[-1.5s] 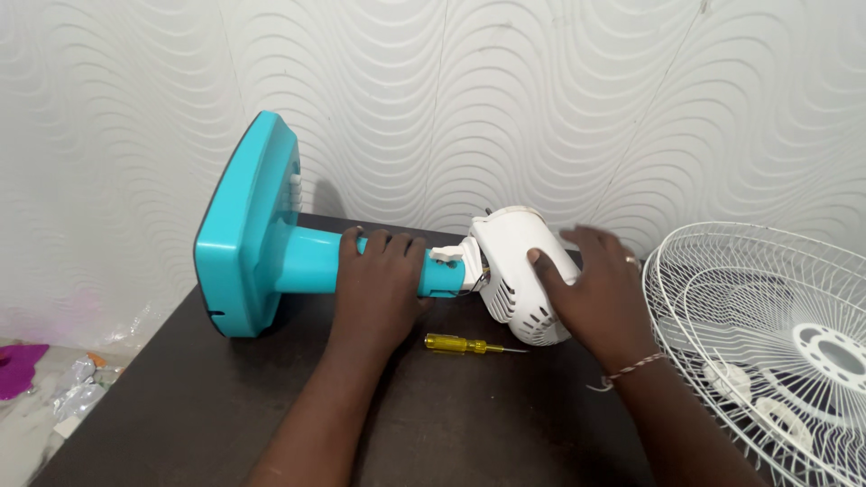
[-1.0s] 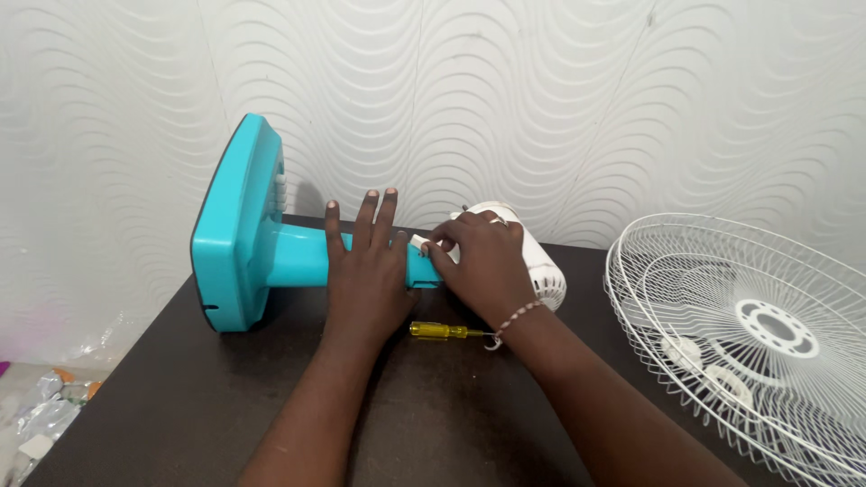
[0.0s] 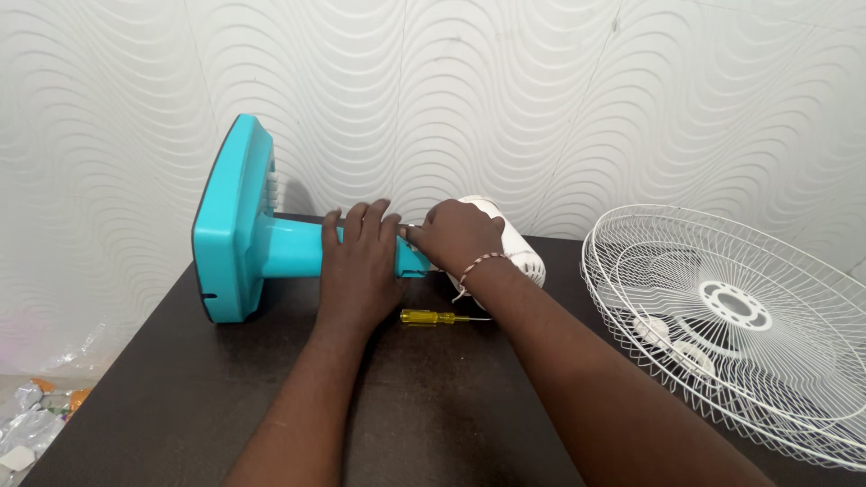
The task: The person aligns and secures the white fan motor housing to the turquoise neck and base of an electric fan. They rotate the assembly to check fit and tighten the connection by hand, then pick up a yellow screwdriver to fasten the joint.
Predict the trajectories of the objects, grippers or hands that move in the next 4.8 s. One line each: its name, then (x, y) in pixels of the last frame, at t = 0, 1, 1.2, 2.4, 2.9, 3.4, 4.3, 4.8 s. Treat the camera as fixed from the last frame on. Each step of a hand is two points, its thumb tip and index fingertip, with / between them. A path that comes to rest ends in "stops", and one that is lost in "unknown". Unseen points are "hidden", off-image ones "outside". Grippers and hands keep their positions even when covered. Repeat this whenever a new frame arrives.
left hand: (401, 267)/(395, 227) (404, 273)/(406, 227) (405, 269)/(403, 224) (422, 260)/(394, 237) (409, 249)/(399, 233) (405, 262)/(397, 229) (403, 255)/(394, 236) (412, 266)/(390, 223)
right hand: (405, 235)/(431, 247) (416, 242)/(431, 250) (420, 247)/(423, 234) (444, 244)/(422, 237) (424, 243)/(416, 223) (407, 242)/(408, 229) (408, 238)/(405, 229) (406, 235)/(406, 222)

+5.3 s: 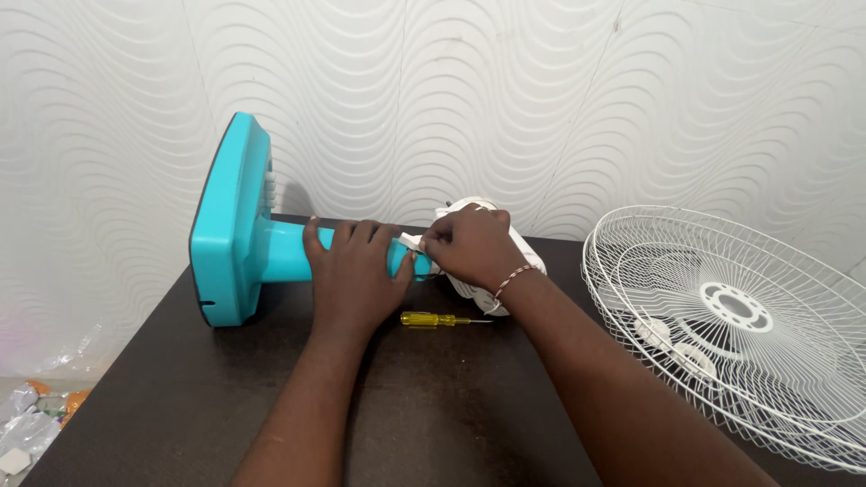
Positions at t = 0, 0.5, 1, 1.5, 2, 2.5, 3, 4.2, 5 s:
left hand: (408, 257)/(394, 230) (420, 262)/(395, 235) (398, 251)/(391, 235) (417, 265)/(393, 233) (395, 247)/(389, 237) (408, 252)/(397, 229) (412, 259)/(393, 223) (395, 244)/(393, 222) (393, 258)/(397, 276)
right hand: (423, 244)/(431, 248) (431, 252)/(422, 251) (417, 244)/(417, 226) (415, 240)/(404, 220) (418, 249)/(424, 239) (416, 252)/(416, 240) (413, 238)/(420, 222) (461, 238)/(475, 209) (457, 237)/(473, 208)

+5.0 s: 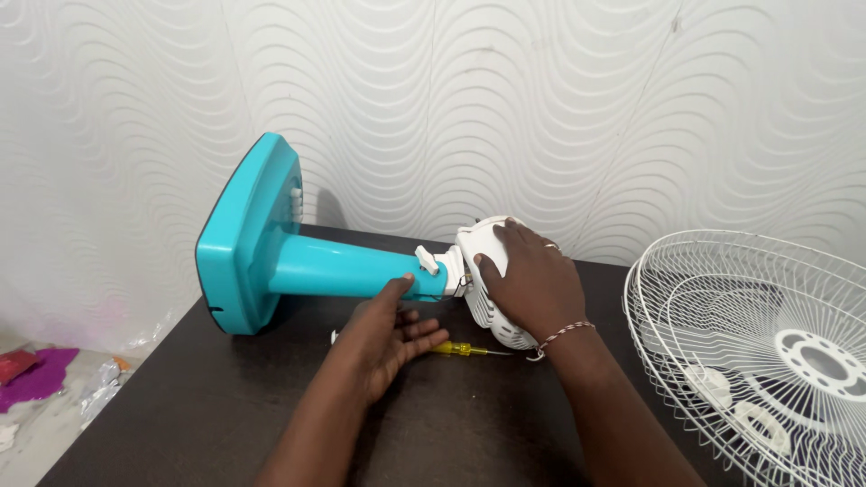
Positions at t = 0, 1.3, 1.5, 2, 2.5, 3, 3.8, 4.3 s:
yellow screwdriver: (463, 349) (463, 349) (463, 349) (463, 349) (463, 349) (463, 349) (490, 236) (475, 209)
left hand: (409, 279)/(415, 296) (393, 260)/(404, 262) (394, 261)/(404, 263) (394, 262)/(402, 262) (391, 261)/(401, 263) (391, 261)/(398, 260) (394, 262)/(401, 263) (397, 261)/(407, 265)
right hand: (481, 259)/(502, 227) (453, 263)/(431, 243) (430, 272)/(416, 259) (418, 247)/(430, 246) (443, 270)/(442, 272) (442, 331)/(441, 323) (496, 218)/(505, 183) (485, 198)/(494, 158)

